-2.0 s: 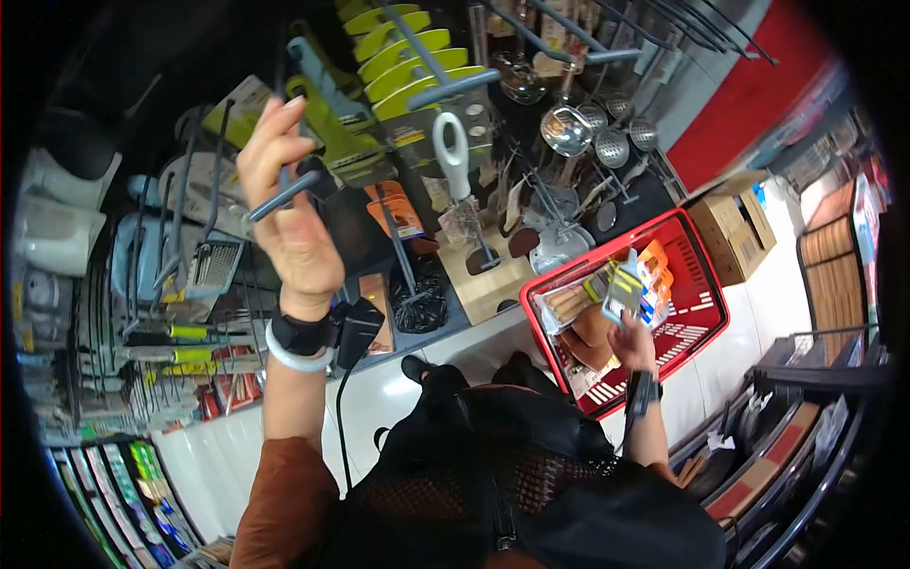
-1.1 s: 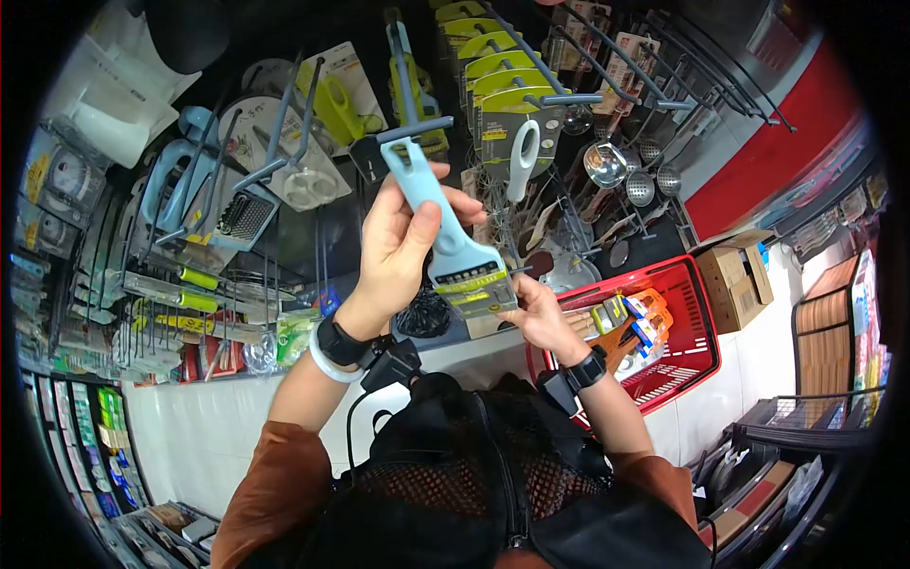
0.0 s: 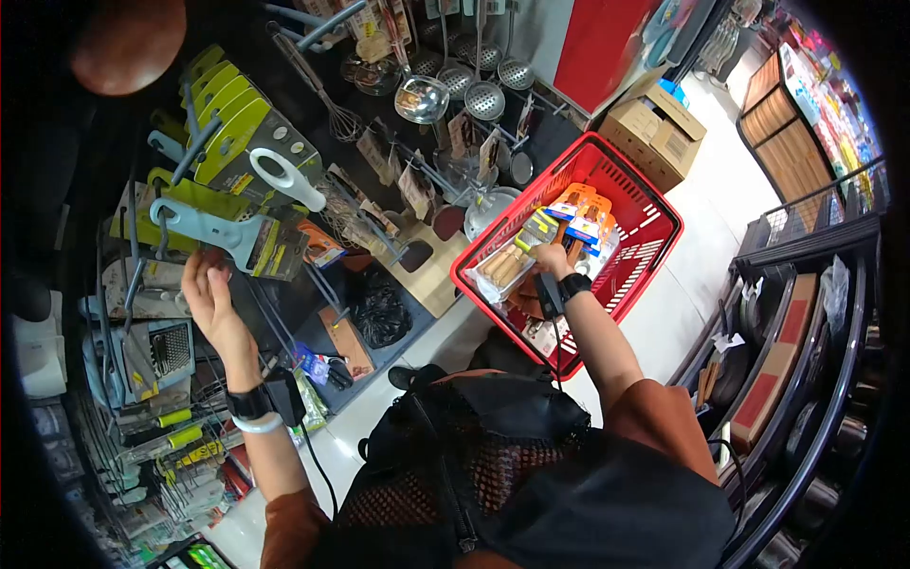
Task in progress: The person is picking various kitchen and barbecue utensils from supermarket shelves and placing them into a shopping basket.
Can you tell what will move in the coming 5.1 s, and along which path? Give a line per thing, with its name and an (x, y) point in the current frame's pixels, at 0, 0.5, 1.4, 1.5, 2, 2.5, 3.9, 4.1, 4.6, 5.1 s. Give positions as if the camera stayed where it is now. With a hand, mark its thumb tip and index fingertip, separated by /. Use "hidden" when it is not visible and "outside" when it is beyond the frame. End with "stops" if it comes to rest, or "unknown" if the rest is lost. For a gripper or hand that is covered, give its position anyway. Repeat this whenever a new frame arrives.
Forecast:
lime green peeler: (537, 230) (543, 231) (413, 337) (371, 332) (259, 297) (242, 259) (239, 251) stops
wooden spatula with orange card: hidden hidden (562, 253) (562, 253) (562, 253) (562, 253) (569, 231) (519, 267) (371, 347) (398, 332)
left hand: (208, 265)/(199, 246) (230, 323)/(213, 301) (363, 338)/(348, 283) (314, 324)/(306, 292) (184, 274)/(190, 234) (193, 244)/(208, 214) (420, 360)/(419, 330) (425, 363)/(401, 287) (379, 342)/(377, 325) (372, 339)/(363, 324)
right hand: (527, 259)/(535, 255) (539, 232)/(537, 233) (505, 350)/(505, 336) (472, 344)/(467, 326) (354, 308)/(351, 297) (461, 273)/(459, 250) (569, 285)/(565, 270) (555, 315)/(545, 303) (434, 347)/(424, 313) (390, 316)/(387, 305)

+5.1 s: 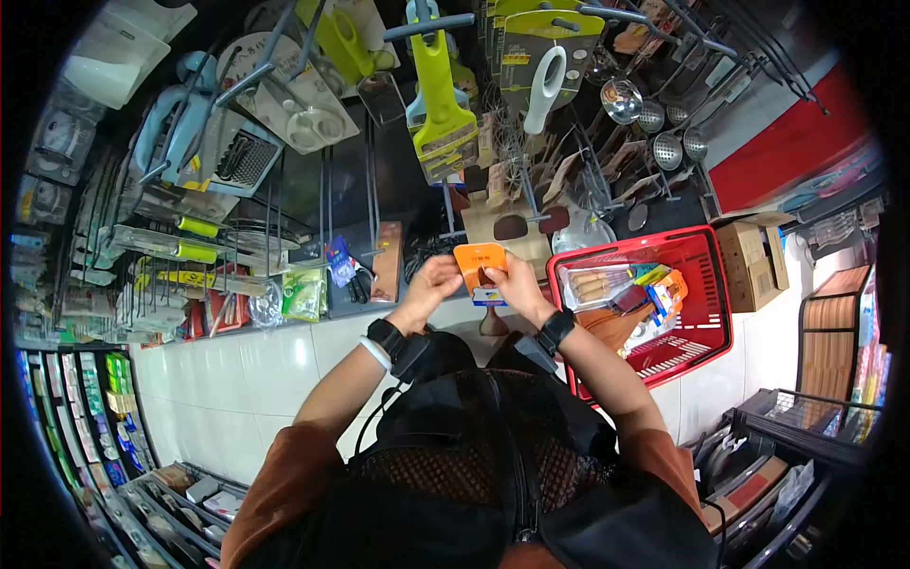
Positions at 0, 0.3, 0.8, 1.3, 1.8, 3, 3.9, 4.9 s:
wooden spatula with orange card: (485, 282) (466, 260) (456, 236) (448, 198) (453, 192) (453, 192) (453, 192) hidden
wooden spatula with orange card: (640, 312) (640, 312) (640, 312) (640, 312) (639, 312) (560, 250) (463, 258) (458, 210)
left hand: (461, 273)/(457, 255) (443, 232)/(442, 220) (440, 205)/(442, 204) (421, 186)/(412, 181) (446, 191)/(445, 173) (559, 261)/(562, 240) (448, 233)/(453, 217) (433, 186)/(438, 183)
right hand: (487, 264)/(488, 253) (470, 240)/(474, 232) (483, 245)/(499, 214) (619, 337)/(626, 325) (630, 310)/(650, 316) (552, 306)/(558, 275) (466, 233)/(476, 224) (613, 318)/(617, 309)

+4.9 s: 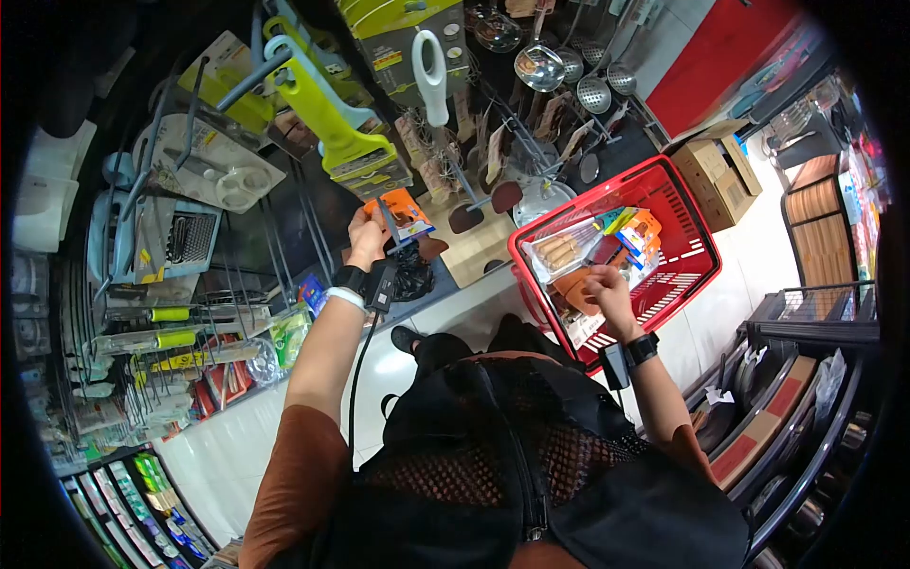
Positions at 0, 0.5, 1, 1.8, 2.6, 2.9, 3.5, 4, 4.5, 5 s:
wooden spatula with orange card: (623, 255) (618, 255) (664, 235) (462, 288) (409, 250) (407, 250) (405, 237) (402, 223) stops
wooden spatula with orange card: hidden hidden hidden (620, 261) (620, 261) (620, 261) (620, 261) (620, 261) (620, 264) (668, 240)
left hand: (372, 204)/(376, 200) (395, 242)/(379, 234) (458, 307)/(468, 280) (462, 290)/(465, 276) (397, 246)/(395, 226) (399, 250)/(396, 228) (382, 219)/(385, 209) (380, 218)/(370, 205) (419, 294)/(417, 273) (470, 300)/(480, 266)
right hand: (589, 277)/(591, 267) (603, 260)/(620, 267) (631, 266)/(636, 258) (463, 265)/(464, 250) (413, 242)/(417, 221) (410, 243)/(415, 222) (468, 247)/(470, 225) (608, 267)/(631, 266) (591, 270)/(600, 277) (600, 281)/(612, 271)

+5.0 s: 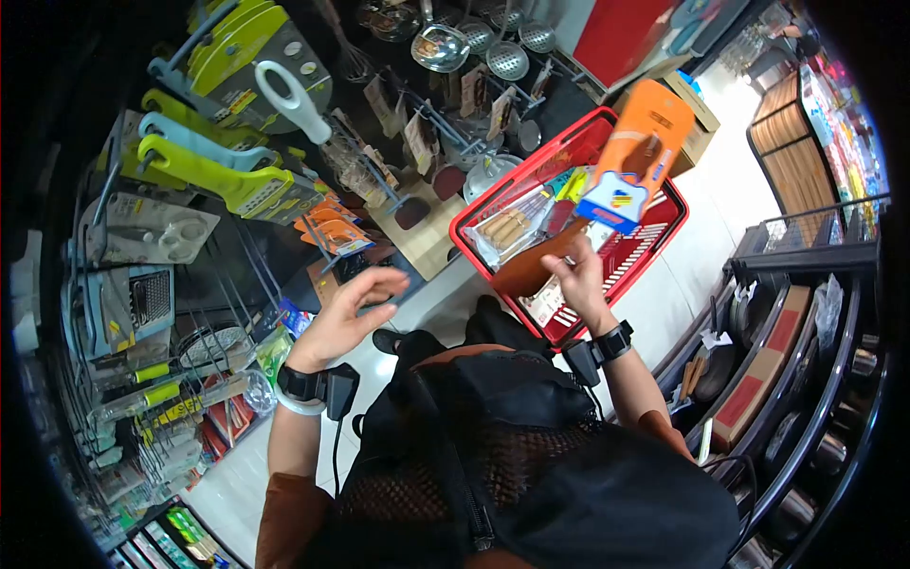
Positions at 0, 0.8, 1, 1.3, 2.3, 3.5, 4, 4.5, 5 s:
wooden spatula with orange card: (609, 199) (384, 297) (367, 290) (360, 281) (350, 250) (340, 237) stops
green-handled slicer on card: hidden (561, 204) (561, 204) (561, 204) (561, 204) (579, 203) (592, 180) (357, 237) (184, 301)
left hand: (397, 307)/(403, 270) (388, 294)/(383, 275) (343, 270)/(342, 259) (332, 258)/(330, 246) (325, 246)/(323, 231) (338, 241)/(314, 220) (347, 248)/(321, 218) (377, 289)/(362, 244) (218, 303)/(191, 280)
right hand: (546, 255)/(559, 242) (387, 274)/(387, 258) (370, 274)/(373, 263) (361, 264)/(366, 252) (388, 255)/(385, 237) (562, 217)/(571, 219) (579, 237)/(583, 228) (477, 298)/(473, 279) unknown

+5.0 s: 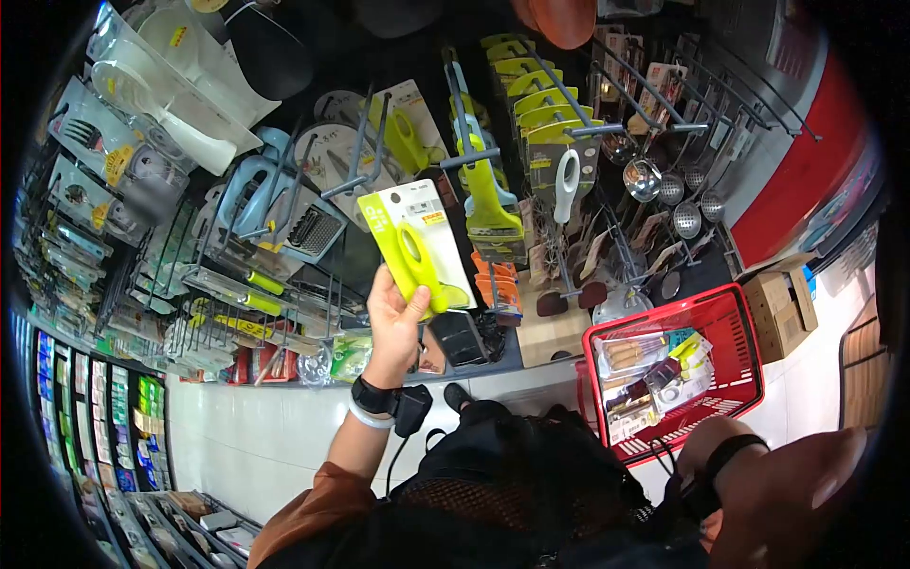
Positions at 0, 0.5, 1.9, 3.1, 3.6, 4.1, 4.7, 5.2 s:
green-handled slicer on card: (425, 263) (404, 252) (399, 146) (393, 141) stops
green-handled slicer on card: (677, 360) (677, 360) (677, 360) (677, 315) (451, 276) (420, 247) (415, 195) (411, 191)
left hand: (427, 281)/(411, 250) (404, 282)/(382, 245) (403, 198)/(388, 177) (562, 362)/(572, 327) (476, 306)/(441, 262) (438, 274)/(407, 231) (425, 219)/(417, 200) (409, 279)/(392, 254)

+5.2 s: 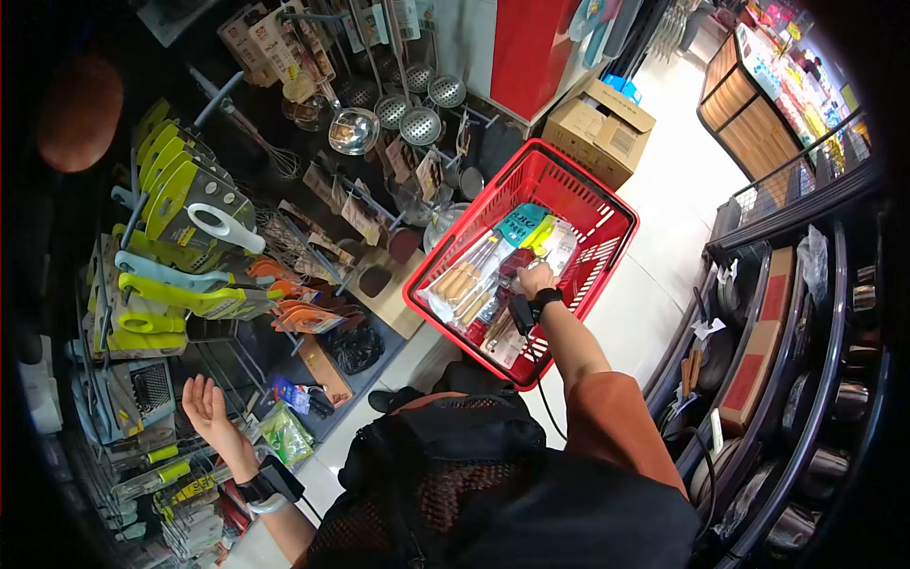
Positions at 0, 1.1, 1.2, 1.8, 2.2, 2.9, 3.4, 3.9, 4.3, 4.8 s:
green-handled slicer on card: (529, 250) (441, 269) (308, 356) (172, 389) (160, 363) (159, 345) stops
kitchen scissors on white card: hidden (543, 258) (543, 258) (543, 258) (543, 258) (536, 258) (566, 244) (270, 417) (188, 431) (178, 430)
left hand: (213, 385)/(191, 374) (325, 422)/(284, 365) (295, 452)/(241, 382) (166, 409)/(148, 382) (172, 364)/(152, 341) (213, 411)/(198, 395) (288, 422)/(277, 399) (271, 457)/(231, 413) (177, 446)/(158, 431) (164, 450)/(143, 434)
right hand: (518, 268)/(537, 265) (482, 355)/(482, 344) (400, 402)/(400, 391) (278, 417)/(279, 409) (298, 381)/(289, 346) (527, 272)/(540, 279) (577, 276)/(578, 264) (370, 433)/(351, 400) (261, 443)/(252, 420) (251, 439)/(243, 419)

